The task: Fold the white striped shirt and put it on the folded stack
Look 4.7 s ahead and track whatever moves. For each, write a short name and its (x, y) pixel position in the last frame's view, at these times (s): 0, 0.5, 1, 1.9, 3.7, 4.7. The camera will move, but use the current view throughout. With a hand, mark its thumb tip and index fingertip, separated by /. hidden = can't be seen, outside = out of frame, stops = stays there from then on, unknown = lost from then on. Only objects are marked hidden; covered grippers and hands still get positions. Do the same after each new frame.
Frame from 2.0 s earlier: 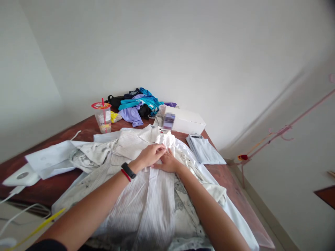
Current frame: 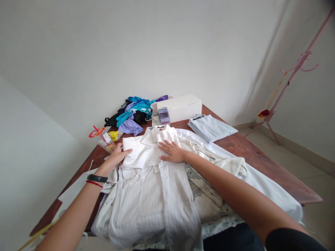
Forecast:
white striped shirt: (151, 178) (154, 178) (165, 182) (168, 180) (165, 181) (171, 190)
right hand: (159, 158)/(157, 146) (159, 158)/(157, 146) (164, 156)/(158, 151) (166, 139)/(164, 140) (169, 137)/(172, 138) (182, 240)/(178, 241)

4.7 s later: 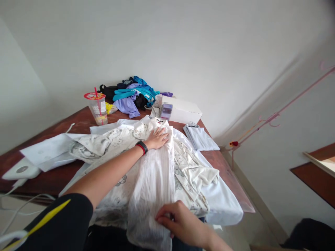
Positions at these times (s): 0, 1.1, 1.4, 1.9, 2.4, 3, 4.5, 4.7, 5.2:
white striped shirt: (155, 178) (155, 187) (153, 184) (153, 184) (156, 185) (154, 185) (151, 214) (152, 212) (152, 212)
left hand: (168, 139)/(168, 134) (178, 155)/(179, 146) (169, 157)/(170, 146) (168, 161)/(169, 151) (144, 204)/(149, 189) (140, 225)/(140, 190) outside outside outside
right hand: (158, 220)/(153, 221) (175, 165)/(173, 171) (170, 163)/(172, 172) (170, 163)/(172, 170) (169, 165)/(170, 166) (167, 200)/(174, 186) (177, 245)/(170, 236) (171, 244)/(164, 230) outside/(163, 235)

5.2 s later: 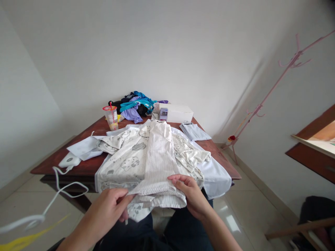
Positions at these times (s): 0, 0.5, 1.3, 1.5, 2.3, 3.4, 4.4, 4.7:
white striped shirt: (160, 167) (158, 171) (159, 162) (159, 161) (162, 149) (162, 154) stops
left hand: (135, 194)/(125, 215) (128, 217)/(117, 227) (148, 194)/(159, 178) (148, 189)/(158, 177) unknown
right hand: (172, 180)/(168, 180) (173, 179)/(169, 180) (187, 180)/(176, 170) (185, 191)/(177, 172) (173, 140)/(172, 143) (173, 148)/(171, 151) (171, 147)/(170, 148) (171, 145)/(171, 146)

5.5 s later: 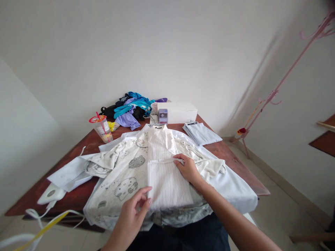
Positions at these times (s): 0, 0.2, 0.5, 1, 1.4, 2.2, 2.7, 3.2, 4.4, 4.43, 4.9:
white striped shirt: (165, 173) (166, 172) (166, 172) (165, 169) (166, 171) (166, 167) (165, 166) (160, 168) (160, 160) stops
left hand: (151, 197)/(153, 190) (153, 184)/(151, 171) (155, 170)/(156, 161) (155, 174)/(165, 167) (141, 176)/(160, 171) (153, 179)/(163, 168) (150, 177)/(162, 172) (139, 177)/(141, 193) (149, 153)/(150, 144) (149, 153)/(152, 144) (147, 151)/(147, 144)
right hand: (175, 160)/(173, 158) (175, 159)/(174, 156) (174, 157)/(172, 153) (163, 180)/(161, 161) (184, 176)/(172, 167) (189, 197)/(173, 169) (183, 179)/(170, 169) (179, 170)/(185, 182) (169, 146)/(175, 138) (169, 145)/(176, 134) (155, 157)/(158, 145)

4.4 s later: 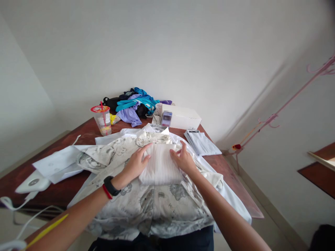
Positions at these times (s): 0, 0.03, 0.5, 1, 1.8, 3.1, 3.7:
left hand: (149, 155)/(151, 145) (149, 155)/(154, 146) (146, 152)/(147, 144) (171, 162)/(171, 150) (157, 157)/(158, 148) stops
right hand: (171, 151)/(177, 144) (171, 150)/(179, 140) (154, 160)/(158, 148) (153, 162)/(154, 149) (157, 158)/(159, 148) stops

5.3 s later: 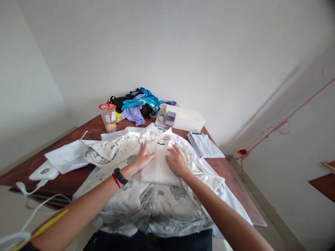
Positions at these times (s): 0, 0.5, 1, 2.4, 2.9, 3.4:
white striped shirt: (160, 165) (161, 164) (160, 167) (212, 142) (209, 143) (204, 143)
right hand: (167, 156)/(167, 149) (173, 153)/(175, 150) (172, 153)/(171, 153) (214, 132)/(214, 133) (212, 137)/(212, 139) (197, 141)/(202, 135)

